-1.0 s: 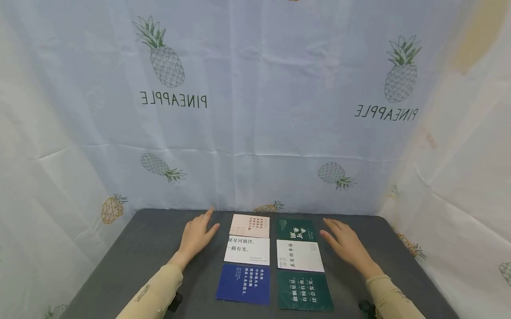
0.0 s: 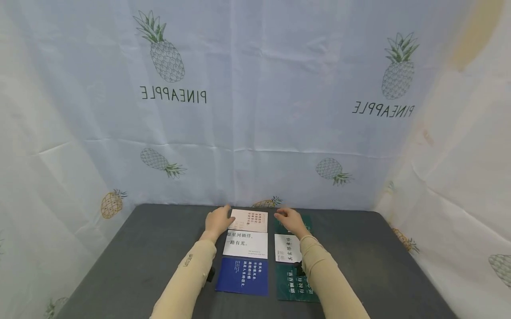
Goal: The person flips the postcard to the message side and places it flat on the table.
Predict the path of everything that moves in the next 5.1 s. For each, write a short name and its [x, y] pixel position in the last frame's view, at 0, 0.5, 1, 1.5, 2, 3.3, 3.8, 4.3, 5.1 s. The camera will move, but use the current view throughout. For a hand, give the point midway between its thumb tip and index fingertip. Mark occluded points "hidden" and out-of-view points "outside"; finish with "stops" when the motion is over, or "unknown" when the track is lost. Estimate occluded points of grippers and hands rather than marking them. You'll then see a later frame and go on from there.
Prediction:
left hand: [231, 215] [229, 219] [233, 223] [231, 219] [231, 210] [231, 227] [231, 227] [231, 228] [245, 218]
right hand: [276, 214] [269, 222] [266, 228] [269, 221] [273, 213] [267, 228] [266, 230] [265, 231] [282, 219]

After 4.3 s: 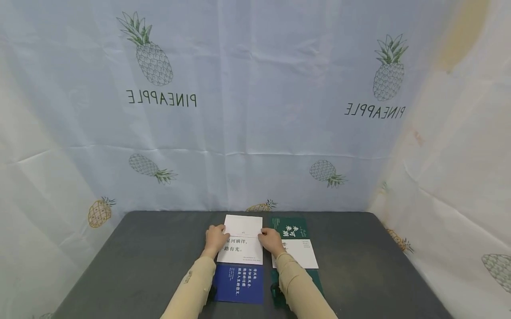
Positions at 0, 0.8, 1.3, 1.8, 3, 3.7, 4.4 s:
left hand: [224, 232] [238, 222] [266, 224] [272, 227] [268, 219] [269, 218] [271, 227]
right hand: [259, 235] [276, 223] [304, 226] [310, 230] [312, 225] [310, 221] [310, 228]

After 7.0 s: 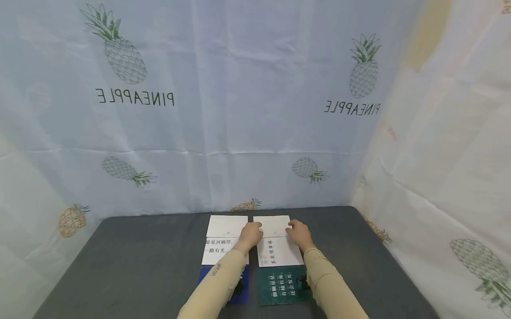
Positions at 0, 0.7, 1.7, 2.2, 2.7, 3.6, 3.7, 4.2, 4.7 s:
white postcard with two lines of black text: [223, 249] [223, 249] [225, 251] [225, 252] [225, 249] [226, 233] [225, 234] [223, 242] [224, 249]
left hand: [261, 230] [244, 229] [204, 255] [200, 258] [201, 251] [201, 233] [200, 233] [201, 243] [207, 258]
right hand: [289, 229] [258, 226] [244, 250] [247, 252] [247, 248] [250, 234] [250, 234] [245, 243] [242, 255]

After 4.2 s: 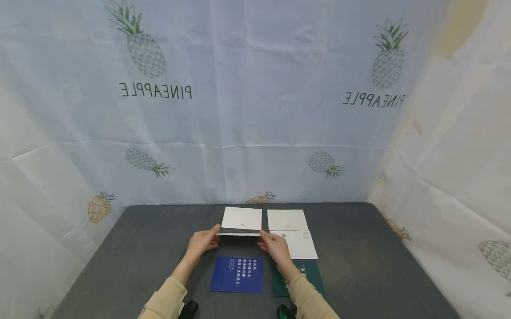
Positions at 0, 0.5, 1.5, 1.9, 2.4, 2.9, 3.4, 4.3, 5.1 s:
white postcard with one line of black calligraphy: [295, 245] [295, 245] [295, 245] [295, 245] [295, 245] [295, 245] [291, 247] [291, 247] [290, 235]
left hand: [217, 234] [223, 248] [223, 251] [223, 252] [227, 241] [254, 236] [274, 249] [273, 250] [273, 243]
right hand: [260, 236] [257, 247] [257, 249] [258, 249] [258, 242] [282, 238] [310, 244] [314, 253] [321, 233]

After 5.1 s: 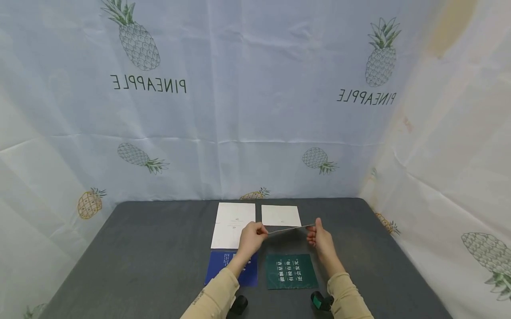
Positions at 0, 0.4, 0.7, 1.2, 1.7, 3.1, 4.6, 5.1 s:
white postcard with one line of black calligraphy: [289, 229] [289, 233] [290, 235] [287, 240] stops
blue postcard with white text: [222, 265] [222, 265] [222, 265] [222, 265] [222, 265] [222, 265] [222, 265] [233, 258]
left hand: [267, 238] [266, 235] [267, 232] [270, 244] [268, 243] [268, 243] [232, 253] [215, 266]
right hand: [314, 227] [312, 232] [311, 235] [308, 241] [305, 241] [303, 241] [261, 254] [255, 265]

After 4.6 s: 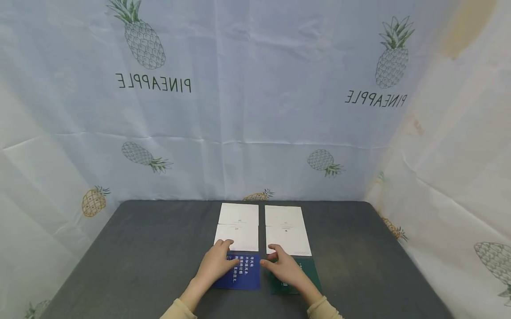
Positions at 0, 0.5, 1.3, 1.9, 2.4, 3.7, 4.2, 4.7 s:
blue postcard with white text: [241, 271] [237, 271] [235, 265] [236, 254] [236, 251] [235, 270] stops
left hand: [235, 256] [217, 268] [210, 265] [210, 253] [209, 251] [214, 270] stops
right hand: [264, 257] [258, 269] [259, 266] [262, 253] [263, 252] [254, 272] stops

